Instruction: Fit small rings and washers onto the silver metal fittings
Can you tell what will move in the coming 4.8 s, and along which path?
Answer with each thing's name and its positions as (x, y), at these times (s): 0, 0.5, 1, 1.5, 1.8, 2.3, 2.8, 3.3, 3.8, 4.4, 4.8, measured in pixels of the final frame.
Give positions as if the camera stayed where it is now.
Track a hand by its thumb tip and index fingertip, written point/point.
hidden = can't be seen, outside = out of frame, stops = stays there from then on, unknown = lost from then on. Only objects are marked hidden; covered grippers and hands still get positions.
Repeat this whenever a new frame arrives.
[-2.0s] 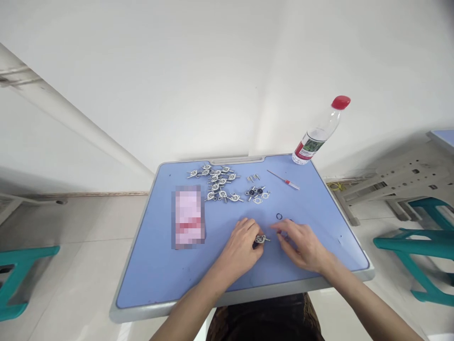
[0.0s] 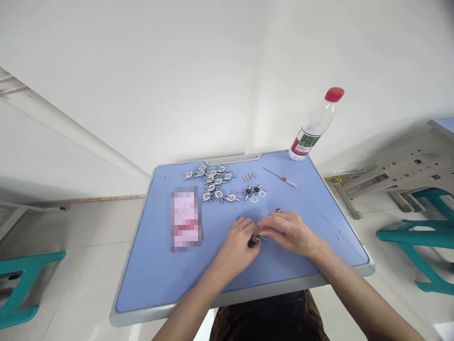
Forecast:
right hand: (264, 232)/(258, 227) (267, 229)/(255, 219) (269, 229)/(254, 221) (270, 231)/(260, 225) (267, 232)/(264, 230) (271, 228)/(257, 219) (269, 229)/(254, 220) (271, 230)/(255, 217) (264, 232)/(253, 226) (267, 230)/(258, 228) (267, 229)/(258, 231)

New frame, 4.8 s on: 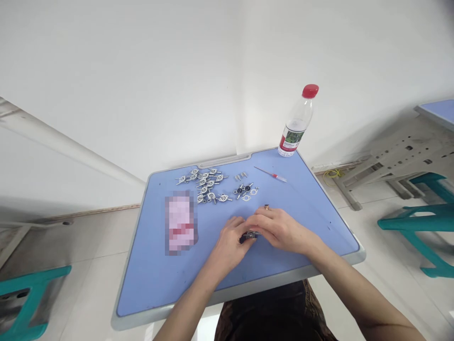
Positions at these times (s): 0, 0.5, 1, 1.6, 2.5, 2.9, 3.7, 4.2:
silver metal fitting: (250, 235) (249, 233) (247, 231) (243, 220) (243, 222) (243, 225) (239, 225) (238, 227)
left hand: (251, 237)/(256, 233) (251, 236)/(256, 234) (250, 232)/(257, 232) (245, 223)/(250, 220) (246, 227)/(251, 221) (246, 227)/(251, 224) stops
right hand: (256, 225)/(248, 228) (259, 223)/(244, 214) (251, 220)/(248, 221) (251, 207)/(239, 198) (245, 208)/(233, 201) (245, 215)/(233, 209) (239, 217)/(228, 213) (240, 216)/(234, 216)

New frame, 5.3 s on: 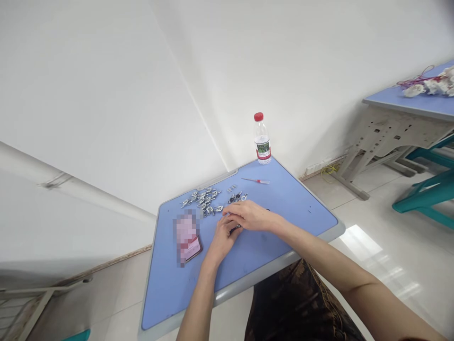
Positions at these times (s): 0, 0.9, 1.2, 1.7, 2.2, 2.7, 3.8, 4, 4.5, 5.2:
right hand: (231, 214)/(223, 216) (239, 211)/(233, 215) (239, 210)/(235, 213) (238, 213)/(234, 217) (233, 219)/(231, 223) (229, 224)/(225, 225) (227, 223)/(221, 225) (227, 223)/(222, 225) (228, 224)/(224, 225) (230, 218)/(226, 222)

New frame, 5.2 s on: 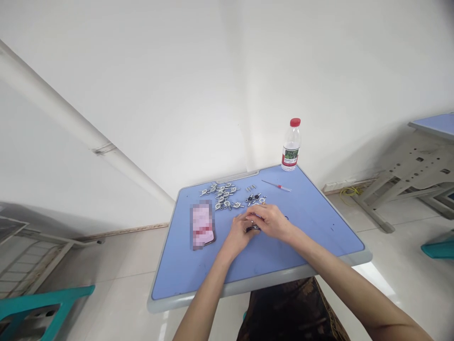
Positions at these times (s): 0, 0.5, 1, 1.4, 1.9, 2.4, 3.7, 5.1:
silver metal fitting with black center: hidden hidden hidden hidden hidden (251, 199) (250, 199) (249, 233)
left hand: (259, 230)/(261, 231) (258, 230)/(263, 222) (258, 230)/(264, 225) (258, 230)/(263, 229) (258, 230)/(264, 228) (256, 229)/(259, 225) (246, 201)/(249, 192) (240, 240)/(250, 229)
right hand: (251, 215)/(246, 218) (257, 207)/(252, 208) (257, 209)/(252, 211) (256, 211)/(251, 215) (254, 212)/(249, 215) (267, 189)/(266, 190) (274, 183)/(272, 185) (275, 183)/(272, 186)

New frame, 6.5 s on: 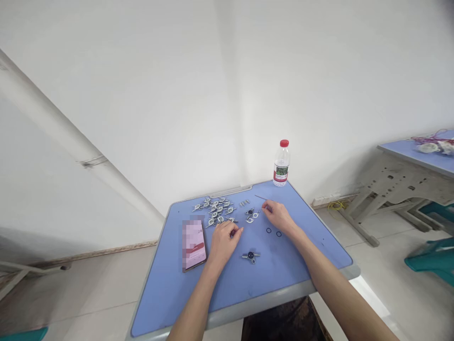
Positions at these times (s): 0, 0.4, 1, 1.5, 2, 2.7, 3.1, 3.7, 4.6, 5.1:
black rubber ring: (279, 234) (279, 234) (279, 234) (279, 234) (279, 234) (279, 234) (279, 234) (279, 234) (255, 254) (252, 253)
left hand: (241, 228)/(237, 236) (234, 221)/(231, 231) (231, 221)/(229, 231) (243, 241)/(248, 242) (248, 247)/(251, 251) stops
right hand: (265, 209)/(262, 211) (259, 207)/(256, 209) (247, 203)/(246, 206) (261, 256)/(260, 261) (261, 256)/(261, 260) (289, 232)/(287, 234) (281, 224)/(278, 224) (281, 233)/(279, 235) (260, 255)/(257, 261) (257, 251)/(254, 256)

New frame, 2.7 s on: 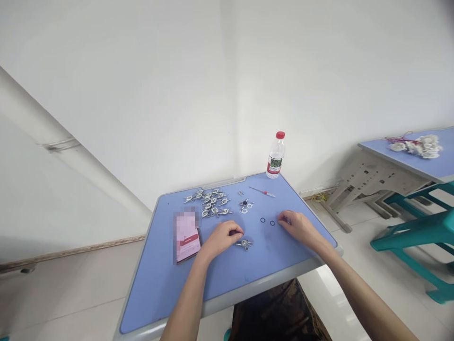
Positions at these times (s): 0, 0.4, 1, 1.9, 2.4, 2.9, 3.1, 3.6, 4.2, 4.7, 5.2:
black rubber ring: (272, 223) (272, 223) (272, 223) (250, 242) (247, 242) hidden hidden hidden hidden hidden hidden
left hand: (241, 234)/(245, 238) (241, 233)/(244, 237) (241, 234)/(244, 237) (240, 235)/(244, 238) (241, 237)/(244, 239) (241, 237)/(245, 239) (243, 246)/(245, 239) (243, 245)/(245, 242) stops
right hand: (282, 221)/(279, 223) (274, 214)/(271, 214) (274, 222)/(272, 224) (256, 244)/(253, 249) (253, 240)/(250, 244) (252, 208)/(247, 213) (252, 218)/(251, 222) (251, 238)/(250, 241) (255, 217)/(255, 221) stops

